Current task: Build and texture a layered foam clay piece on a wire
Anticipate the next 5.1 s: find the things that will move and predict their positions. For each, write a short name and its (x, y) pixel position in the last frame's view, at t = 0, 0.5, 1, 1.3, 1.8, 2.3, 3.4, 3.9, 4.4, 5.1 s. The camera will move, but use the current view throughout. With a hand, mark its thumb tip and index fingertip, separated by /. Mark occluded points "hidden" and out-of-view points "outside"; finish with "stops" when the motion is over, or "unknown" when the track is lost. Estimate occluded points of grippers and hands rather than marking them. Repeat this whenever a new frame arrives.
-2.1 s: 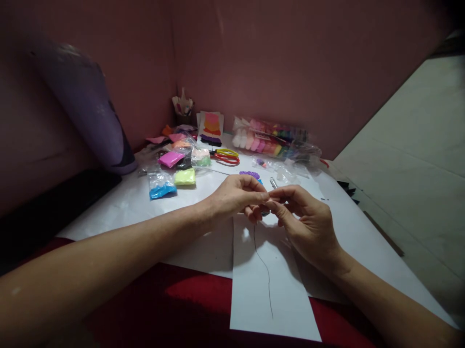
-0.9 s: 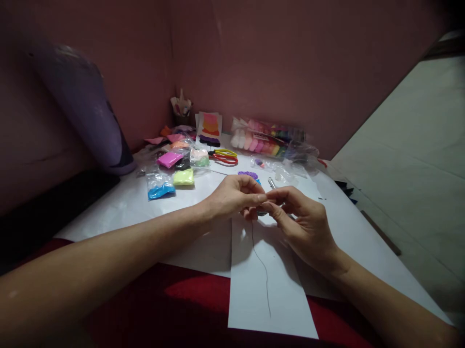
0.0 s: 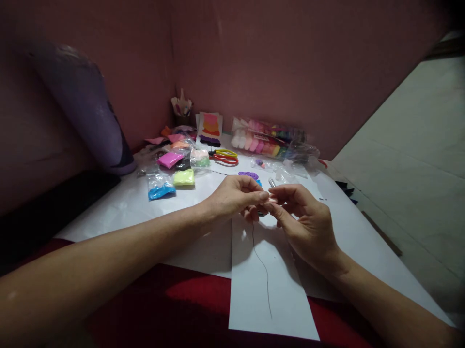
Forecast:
left hand: (283, 194)/(264, 199) (282, 194)/(266, 197) (271, 198)/(264, 194) (267, 199)/(262, 192) (268, 194)/(265, 193) (265, 194)/(263, 195) (272, 203)/(267, 199) (278, 206)/(267, 203) (277, 207)/(266, 203) (273, 209)/(266, 203)
right hand: (267, 203)/(271, 195) (268, 203)/(267, 200) (267, 201)/(267, 202) (267, 200)/(269, 201) (269, 201)/(270, 201) (266, 201)/(268, 200) (270, 199)/(271, 199) (269, 199)/(267, 199) (267, 199)/(267, 201) (267, 200)/(265, 203)

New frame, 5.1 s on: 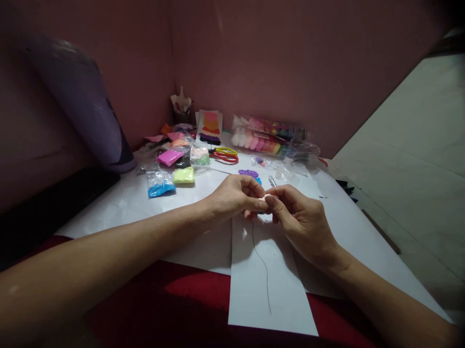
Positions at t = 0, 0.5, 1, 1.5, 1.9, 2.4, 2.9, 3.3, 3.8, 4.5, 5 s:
left hand: (273, 206)/(266, 201) (273, 206)/(266, 200) (272, 204)/(266, 198) (272, 204)/(269, 193) (276, 203)/(270, 199) (275, 189)/(269, 192) (262, 176)/(251, 186) (260, 180)/(257, 192) (260, 179)/(257, 191) (268, 183)/(258, 193) (284, 192)/(263, 195)
right hand: (266, 197)/(264, 200) (266, 198)/(265, 201) (266, 197)/(265, 192) (266, 197)/(266, 191) (268, 195)/(263, 192) (267, 198)/(267, 190) (270, 196)/(272, 192) (270, 196)/(272, 193) (269, 197)/(271, 194) (266, 199)/(266, 197) (268, 198)/(267, 196)

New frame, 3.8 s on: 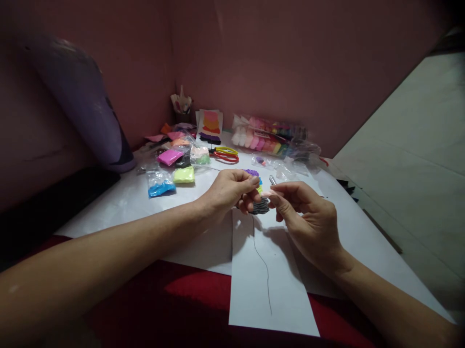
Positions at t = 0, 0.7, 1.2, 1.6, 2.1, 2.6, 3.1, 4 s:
left hand: (261, 179)/(257, 190) (269, 182)/(259, 192) (284, 192)/(264, 195) (283, 194)/(264, 196) (285, 194)/(265, 198) (283, 193)/(266, 198) (280, 195)/(265, 199) (279, 183)/(264, 198)

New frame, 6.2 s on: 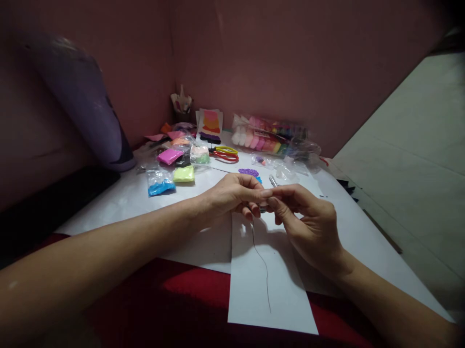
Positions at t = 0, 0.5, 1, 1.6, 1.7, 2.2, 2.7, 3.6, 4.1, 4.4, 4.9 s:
left hand: (282, 195)/(263, 198) (283, 196)/(263, 199) (285, 195)/(264, 199) (272, 196)/(265, 198) (272, 195)/(264, 198) (274, 192)/(264, 189) (265, 184)/(255, 186) (279, 190)/(264, 196) (269, 188)/(265, 196) (268, 182)/(271, 195) (278, 188)/(268, 198)
right hand: (269, 201)/(266, 195) (268, 200)/(265, 195) (269, 200)/(265, 195) (267, 199)/(266, 196) (267, 198)/(266, 195) (269, 196)/(269, 194) (270, 197)/(270, 195) (269, 199)/(268, 192) (271, 196)/(272, 186) (272, 192)/(275, 183) (272, 195)/(275, 183)

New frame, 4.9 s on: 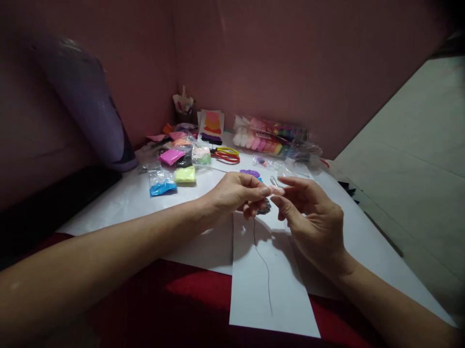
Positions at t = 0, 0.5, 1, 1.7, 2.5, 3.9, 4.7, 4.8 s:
left hand: (280, 190)/(271, 199) (276, 188)/(273, 192) (281, 192)/(272, 186) (284, 191)/(275, 195) (268, 183)/(260, 191) (271, 181)/(260, 193) (283, 181)/(260, 200) (284, 181)/(261, 202)
right hand: (274, 196)/(277, 184) (276, 193)/(278, 187) (277, 196)/(278, 189) (272, 198)/(275, 191) (272, 197)/(274, 192) (270, 199)/(273, 195) stops

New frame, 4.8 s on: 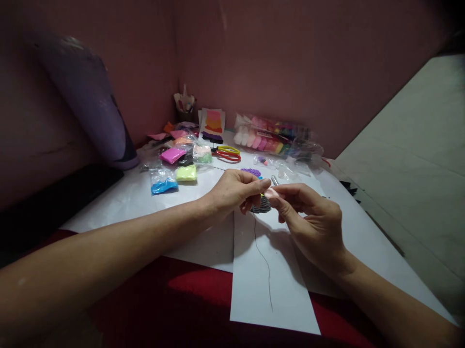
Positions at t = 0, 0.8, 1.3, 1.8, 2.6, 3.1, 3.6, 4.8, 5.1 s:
left hand: (285, 179)/(262, 200) (289, 185)/(271, 200) (289, 185)/(269, 199) (290, 184)/(270, 201) (289, 184)/(267, 199) (289, 181)/(273, 198) (291, 184)/(268, 197) (287, 183)/(271, 195) (293, 187)/(272, 199)
right hand: (270, 198)/(271, 195) (271, 197)/(271, 193) (271, 198)/(270, 194) (271, 198)/(270, 193) (271, 198)/(275, 176) (272, 195)/(274, 194) (270, 196)/(272, 193) stops

